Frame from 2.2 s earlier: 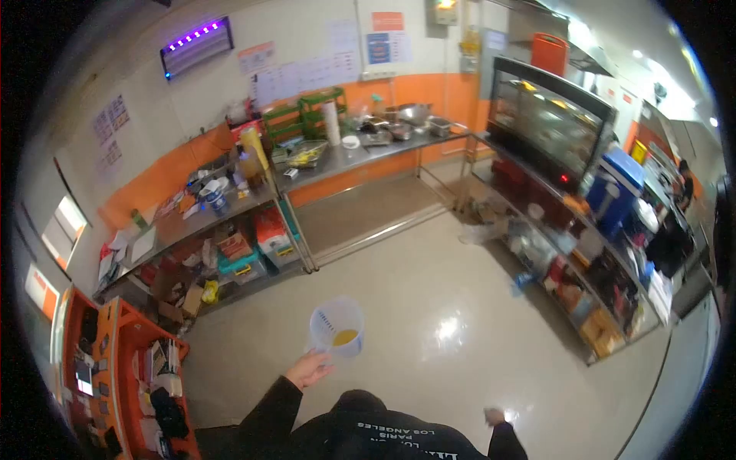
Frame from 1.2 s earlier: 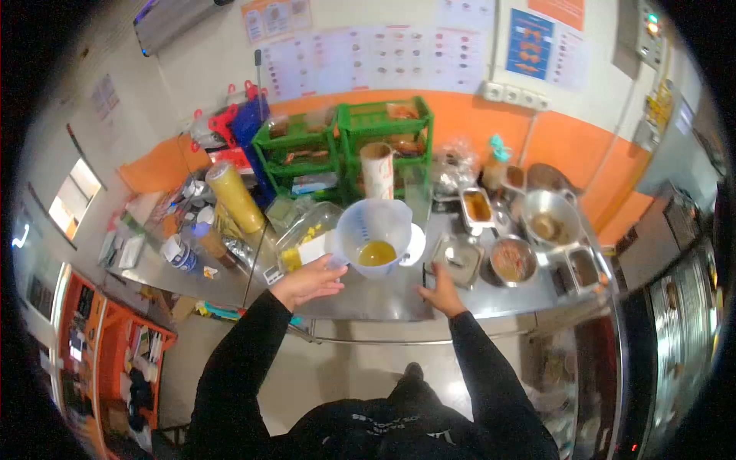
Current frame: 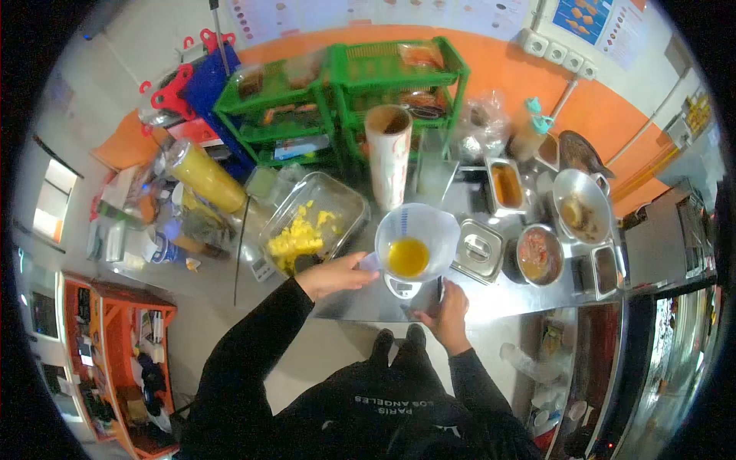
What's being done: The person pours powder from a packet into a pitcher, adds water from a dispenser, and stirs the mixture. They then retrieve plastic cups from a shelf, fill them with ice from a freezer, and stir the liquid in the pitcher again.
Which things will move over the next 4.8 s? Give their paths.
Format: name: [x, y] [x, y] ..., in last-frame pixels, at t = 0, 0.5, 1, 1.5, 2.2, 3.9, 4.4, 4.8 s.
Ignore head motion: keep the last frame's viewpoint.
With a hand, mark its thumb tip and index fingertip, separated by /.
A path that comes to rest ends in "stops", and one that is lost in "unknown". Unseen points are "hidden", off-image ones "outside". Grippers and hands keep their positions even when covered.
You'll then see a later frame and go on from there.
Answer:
left hand: [373, 277]/[375, 261] [376, 279]/[375, 262] [376, 282]/[373, 264] [372, 285]/[359, 262] [418, 317]/[406, 292] [455, 405]/[432, 402] unknown
right hand: [422, 314]/[446, 282] [404, 318]/[411, 298] [400, 315]/[408, 297] [415, 340]/[423, 319] [474, 429]/[477, 426] [505, 382]/[505, 385] unknown

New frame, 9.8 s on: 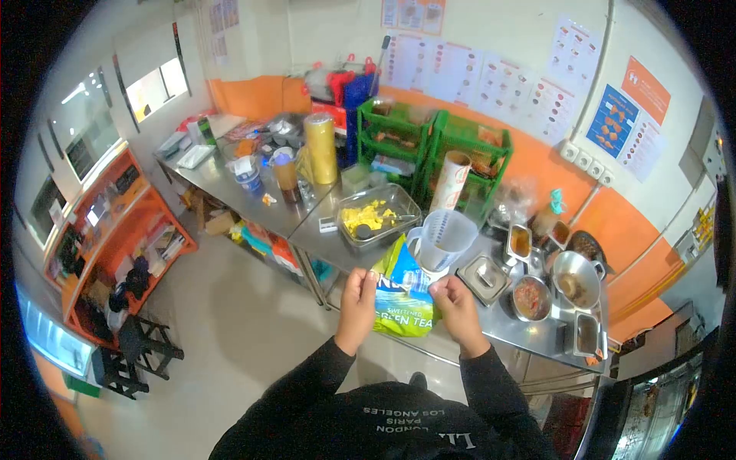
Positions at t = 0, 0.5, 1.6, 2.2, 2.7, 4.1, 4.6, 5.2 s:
green and blue Nestea powder packet: [404, 293] [402, 306] [431, 321] [495, 250] [507, 210] [485, 210] [475, 206] [470, 206]
left hand: [375, 275]/[376, 282] [374, 283]/[381, 289] [433, 291]/[427, 287] [501, 205]/[496, 199] [499, 208]/[498, 205] [450, 199]/[450, 198] [441, 208]/[434, 206] [439, 213]/[431, 212]
right hand: [431, 290]/[431, 289] [430, 301]/[437, 297] [459, 308]/[449, 315] [519, 251]/[496, 244] [524, 236]/[514, 228] [511, 214]/[527, 205] [493, 203]/[508, 186] [486, 200]/[503, 183]

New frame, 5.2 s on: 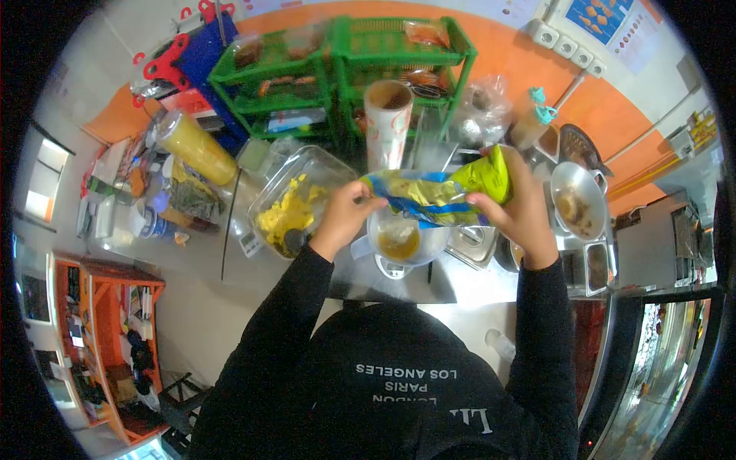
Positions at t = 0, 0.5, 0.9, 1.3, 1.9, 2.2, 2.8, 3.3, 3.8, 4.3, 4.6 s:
green and blue Nestea powder packet: [435, 193] [439, 194] [442, 195] [444, 194] [432, 196] [436, 195] [452, 200] [439, 206] [448, 209] [468, 182] [479, 180]
left hand: [384, 202]/[371, 202] [388, 202]/[377, 201] [393, 199]/[379, 201] [393, 200]/[377, 202] [383, 204]/[377, 203] [385, 203]/[375, 202] [397, 200]/[381, 198] [385, 206]/[374, 203] [387, 207]/[376, 203] [425, 162]/[419, 140] [481, 133]/[481, 121]
right hand: [468, 199]/[493, 151] [477, 195]/[501, 153] [486, 195]/[509, 157] [489, 196]/[512, 157] [470, 197]/[492, 153] [476, 192]/[497, 153] [499, 194]/[520, 159] [480, 202]/[503, 162] [491, 213]/[518, 166] [525, 184]/[529, 171] [520, 186]/[500, 175]

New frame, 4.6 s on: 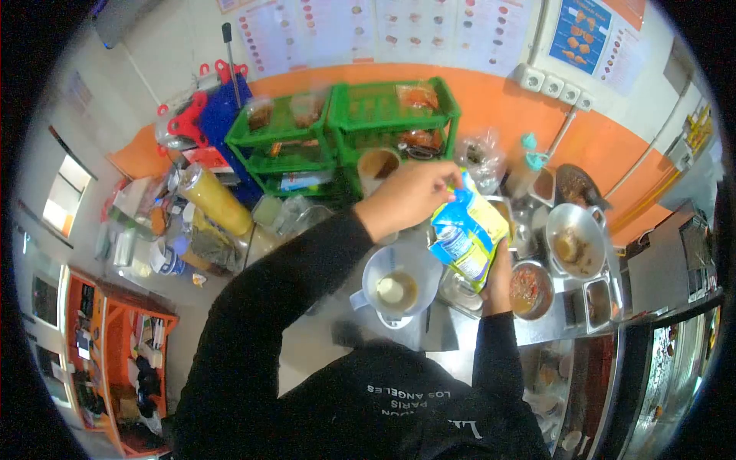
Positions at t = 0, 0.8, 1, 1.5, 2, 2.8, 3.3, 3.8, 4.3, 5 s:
clear plastic measuring pitcher: [399, 283] [399, 283] [399, 283] [399, 283] [399, 283] outside outside hidden hidden hidden
green and blue Nestea powder packet: [469, 235] [476, 223] [473, 217] [473, 211] [465, 210] [465, 210] hidden hidden hidden hidden
white paper slip: hidden hidden hidden hidden hidden [441, 435] outside hidden hidden hidden
left hand: [452, 198]/[453, 187] [500, 179]/[501, 178] [493, 177]/[493, 176] [488, 192]/[493, 163] [358, 302]/[350, 276] [418, 457]/[408, 448] outside unknown
right hand: [505, 238]/[486, 229] [498, 248]/[467, 246] [502, 256]/[472, 257] [493, 295]/[478, 294] [412, 347]/[402, 338] outside outside outside outside outside

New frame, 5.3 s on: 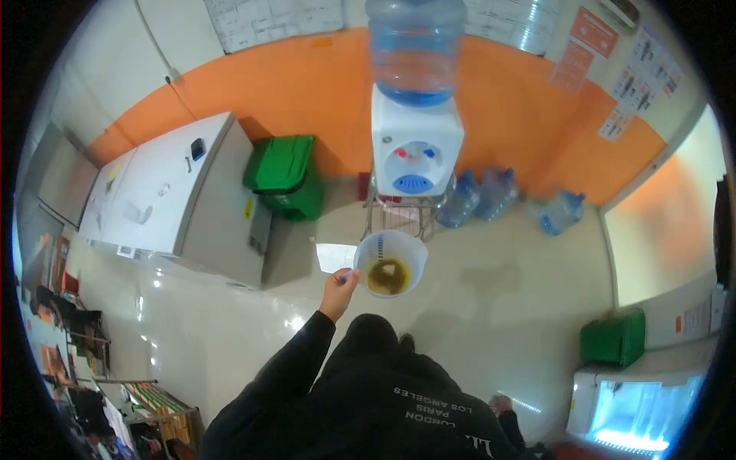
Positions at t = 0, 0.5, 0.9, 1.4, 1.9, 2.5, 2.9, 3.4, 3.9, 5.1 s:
clear plastic measuring pitcher: [390, 263] [400, 196] [406, 173] [408, 175] [405, 171] [405, 175] [405, 174] [403, 171] [405, 172] [404, 178]
white paper slip: [336, 258] [363, 194] [388, 176] [384, 176] [382, 172] [383, 177] [383, 177] [382, 175] [382, 175] hidden
left hand: [357, 271]/[357, 282] [380, 200]/[382, 208] [391, 183]/[395, 191] stops
right hand: [486, 399]/[487, 400] [466, 199]/[466, 199] [402, 169]/[404, 153] [401, 175]/[399, 159] stops

